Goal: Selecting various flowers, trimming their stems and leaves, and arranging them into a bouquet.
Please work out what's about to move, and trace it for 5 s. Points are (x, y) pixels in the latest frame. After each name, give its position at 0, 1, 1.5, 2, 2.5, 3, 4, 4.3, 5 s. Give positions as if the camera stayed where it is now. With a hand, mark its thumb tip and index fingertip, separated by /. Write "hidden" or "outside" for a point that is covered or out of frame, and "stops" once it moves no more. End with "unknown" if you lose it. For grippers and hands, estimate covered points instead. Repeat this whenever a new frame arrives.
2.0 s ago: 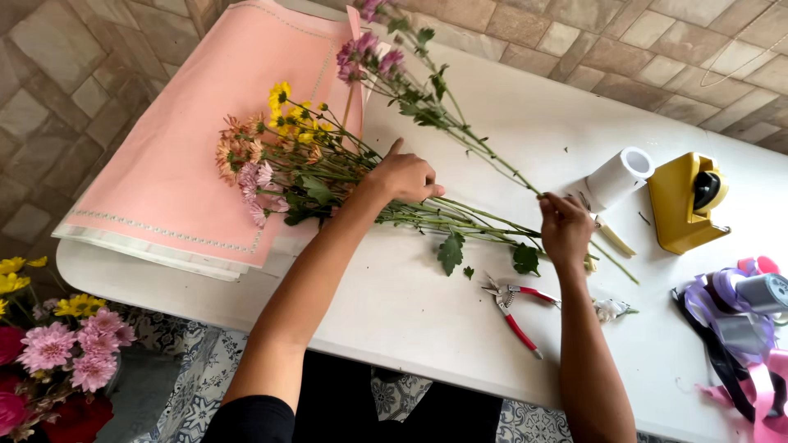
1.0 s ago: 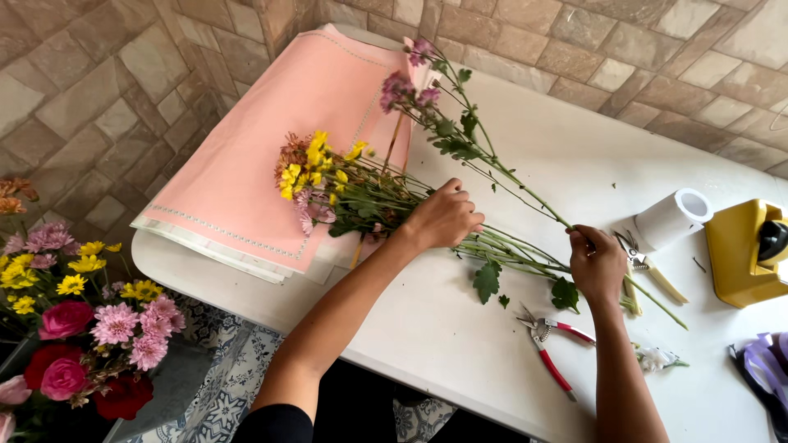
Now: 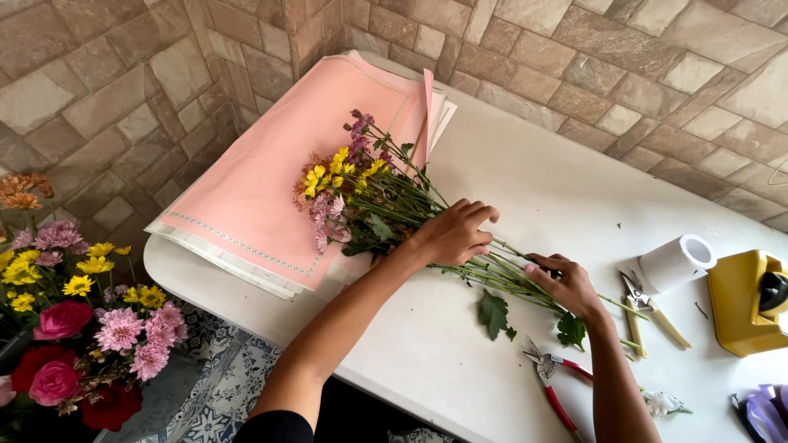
bunch of mixed flowers: (406, 221) (413, 232) (414, 229) (419, 231) (429, 227) stops
large green leaf: (492, 314) (492, 314) (492, 314) (492, 314) (492, 314) (492, 314) (510, 331) (537, 326) (670, 390)
dark green leaf: (570, 330) hidden hidden hidden hidden (569, 338) (510, 331) (539, 326) hidden
left hand: (491, 250)/(481, 240) (473, 231)/(449, 210) (493, 254)/(466, 225) (492, 280)/(476, 238) (519, 289)/(512, 245) (518, 291)/(515, 247) (515, 290)/(512, 253) (507, 295)/(512, 252) (509, 298)/(509, 254)
right hand: (525, 268)/(528, 256) (526, 292)/(521, 268) (523, 292)/(523, 266) (525, 295)/(537, 267) (531, 294)/(542, 269) (567, 352)/(578, 338) (508, 345)/(508, 324) (546, 340)/(535, 324) (570, 310)/(572, 290)

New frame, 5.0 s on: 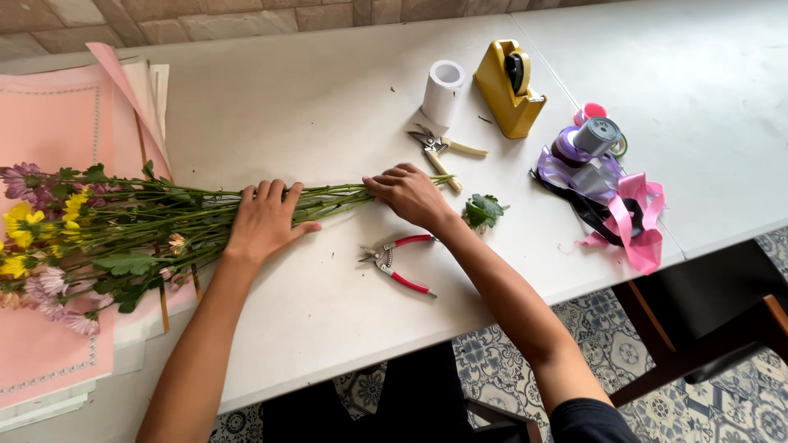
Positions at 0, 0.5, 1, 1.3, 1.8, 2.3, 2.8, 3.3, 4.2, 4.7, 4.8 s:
red-handled pruning shears: (398, 261) (398, 261) (464, 237) (471, 224) (464, 215) (462, 212) (465, 219) (452, 225) (450, 222) (433, 259) (425, 261)
left hand: (320, 226)/(298, 187) (372, 203)/(357, 183) (359, 209)/(346, 190) (361, 212)/(348, 195) (362, 211)/(350, 195) (364, 212)/(351, 197) (365, 211)/(351, 196) (365, 211)/(350, 196) (366, 210)/(352, 196) (362, 205)/(348, 189) (360, 201)/(348, 187)
right hand: (374, 199)/(364, 181) (390, 294)/(400, 231) (478, 232)/(455, 233) (478, 209)/(458, 222) (461, 192)/(452, 217) (461, 199)/(459, 222) (463, 197)/(456, 221) (448, 204)/(442, 227) (446, 207)/(441, 228) (426, 271)/(441, 240) (419, 271)/(435, 242)

